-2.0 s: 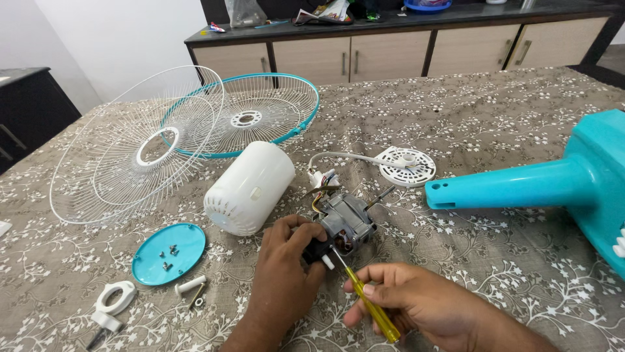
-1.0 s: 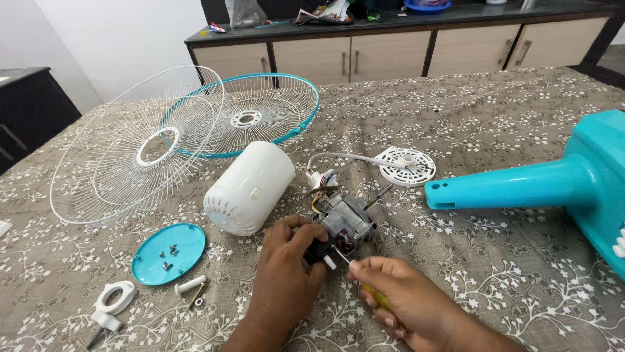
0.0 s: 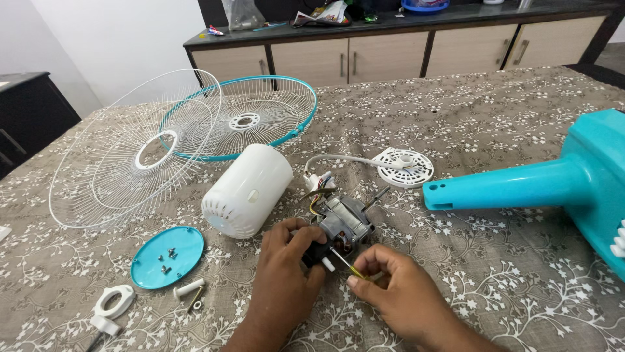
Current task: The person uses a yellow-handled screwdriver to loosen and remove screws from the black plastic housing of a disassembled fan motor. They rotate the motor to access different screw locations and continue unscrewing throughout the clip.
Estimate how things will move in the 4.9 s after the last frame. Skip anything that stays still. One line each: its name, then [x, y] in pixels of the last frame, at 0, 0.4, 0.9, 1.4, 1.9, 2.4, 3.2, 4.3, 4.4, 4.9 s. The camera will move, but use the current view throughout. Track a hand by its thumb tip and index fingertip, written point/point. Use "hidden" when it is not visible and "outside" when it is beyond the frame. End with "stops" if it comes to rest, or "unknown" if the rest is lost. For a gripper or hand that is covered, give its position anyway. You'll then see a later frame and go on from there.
yellow-handled screwdriver: [360, 275] [371, 286] [358, 276] [370, 287] [361, 293] [358, 290] [350, 285] stops
left hand: [315, 271]/[318, 240] [316, 269]/[318, 238] [316, 269]/[318, 237] [329, 277]/[316, 230] [382, 343]/[312, 220] [387, 340]/[310, 218] [376, 338]/[296, 217] [377, 335]/[302, 218] stops
right hand: [348, 281]/[354, 277] [363, 274]/[350, 281] [349, 281]/[351, 278] [364, 271]/[340, 270] [354, 273]/[343, 267] [364, 281]/[340, 281] [368, 275]/[353, 280] [365, 274]/[346, 276] [360, 277]/[347, 269] [358, 276]/[346, 280]

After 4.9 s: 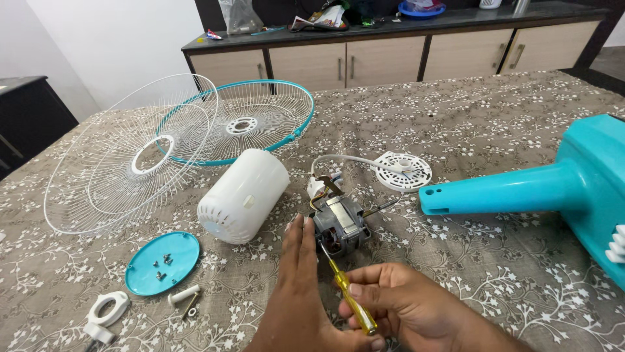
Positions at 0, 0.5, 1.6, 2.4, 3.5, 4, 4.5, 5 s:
yellow-handled screwdriver: [348, 291] [346, 289] [345, 288] [345, 289] [345, 289] [348, 276] [376, 277] [370, 265]
left hand: [375, 343]/[300, 225] [373, 345]/[299, 225] [370, 347]/[298, 221] [367, 345]/[299, 222] [367, 344]/[302, 223] [322, 274]/[299, 219] [318, 269]/[312, 233] [320, 264]/[317, 239]
right hand: [355, 284]/[343, 288] [359, 287]/[339, 283] [360, 276]/[346, 288] [360, 290]/[334, 280] [353, 292]/[344, 283] [348, 284]/[341, 283] [374, 251]/[367, 280] [365, 275]/[368, 265]

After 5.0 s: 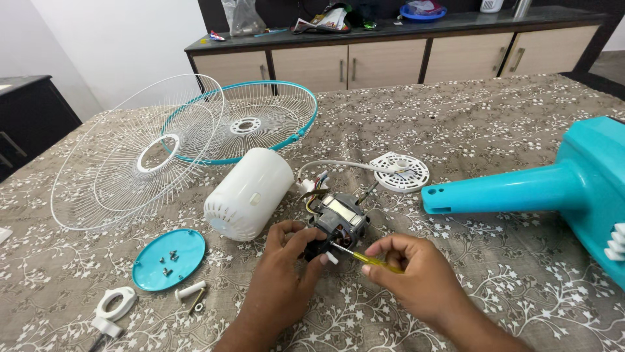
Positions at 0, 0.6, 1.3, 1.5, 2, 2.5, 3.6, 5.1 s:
right hand: [367, 270]/[370, 261] [360, 268]/[372, 258] [368, 271]/[374, 270] [348, 277]/[365, 253] [358, 277]/[370, 265] [361, 267]/[363, 255] [366, 275]/[350, 247] [371, 269]/[371, 271]

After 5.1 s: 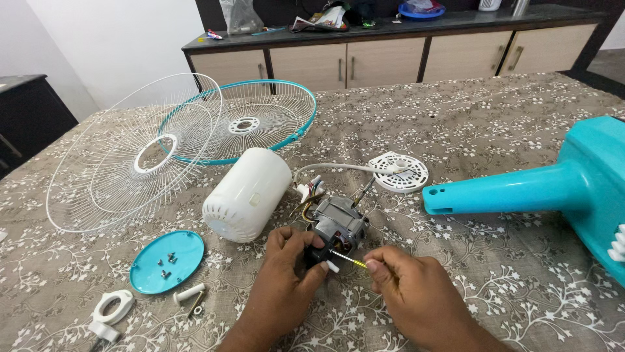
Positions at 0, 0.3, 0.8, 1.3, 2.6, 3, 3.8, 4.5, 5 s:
yellow-handled screwdriver: [363, 265] [374, 271] [381, 264] [376, 264] [385, 272] [382, 274] [380, 251] [349, 274] [349, 276]
left hand: [321, 272]/[317, 245] [325, 267]/[319, 242] [337, 281]/[330, 249] [337, 284]/[331, 248] [339, 280]/[336, 267] [338, 279]/[339, 275] [288, 260]/[275, 211] [310, 248]/[299, 223] [313, 249]/[300, 225]
right hand: [371, 270]/[371, 272] [354, 275]/[364, 249] [363, 267]/[377, 269] [348, 264]/[346, 266] [357, 272]/[356, 272] [354, 274]/[348, 279] [371, 271]/[359, 242] [354, 279]/[350, 275] [355, 277]/[369, 304]

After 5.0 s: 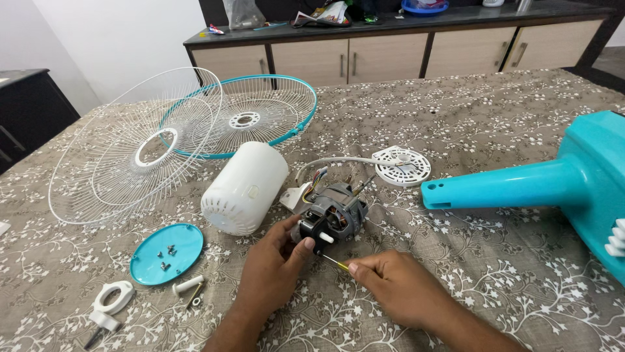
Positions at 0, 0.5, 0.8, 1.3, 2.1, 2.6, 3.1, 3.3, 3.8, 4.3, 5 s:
yellow-handled screwdriver: [347, 268] [349, 267] [346, 270] [346, 265] [346, 265] [369, 271] [365, 269] [365, 269] [367, 274] [362, 270] [366, 266]
left hand: [311, 241]/[299, 218] [313, 248]/[304, 216] [315, 247]/[305, 219] [315, 245]/[301, 216] [315, 247]/[301, 215] [312, 265]/[291, 221] [318, 267]/[299, 246] [325, 271]/[323, 261] [327, 260]/[325, 248] [307, 255]/[292, 220] [314, 253]/[298, 213]
right hand: [353, 269]/[366, 296] [350, 275]/[353, 278] [350, 284]/[346, 268] [350, 271]/[365, 275] [353, 273]/[355, 265] [369, 281]/[363, 266] [361, 280]/[360, 263] [356, 276]/[361, 260] [377, 255]/[367, 269] [359, 281]/[360, 271] [357, 272]/[368, 272]

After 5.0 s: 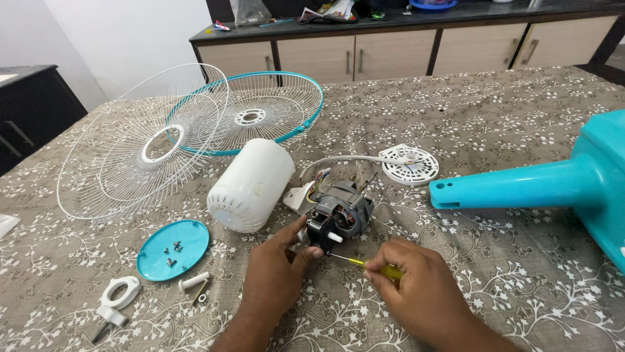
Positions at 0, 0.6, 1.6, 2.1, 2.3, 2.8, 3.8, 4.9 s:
yellow-handled screwdriver: [373, 266] [373, 271] [382, 260] [383, 259] [392, 260] [382, 263] [368, 286] [360, 264]
left hand: [321, 252]/[305, 212] [324, 253]/[303, 217] [322, 261]/[316, 220] [320, 258]/[314, 222] [320, 258]/[315, 225] [330, 260]/[322, 228] [325, 263]/[318, 267] [277, 261]/[265, 252]
right hand: [365, 272]/[375, 273] [351, 277]/[370, 251] [384, 253]/[386, 252] [381, 259]/[385, 245] [379, 271]/[386, 243] [355, 270]/[363, 241] [354, 288]/[352, 275] [356, 269]/[359, 255]

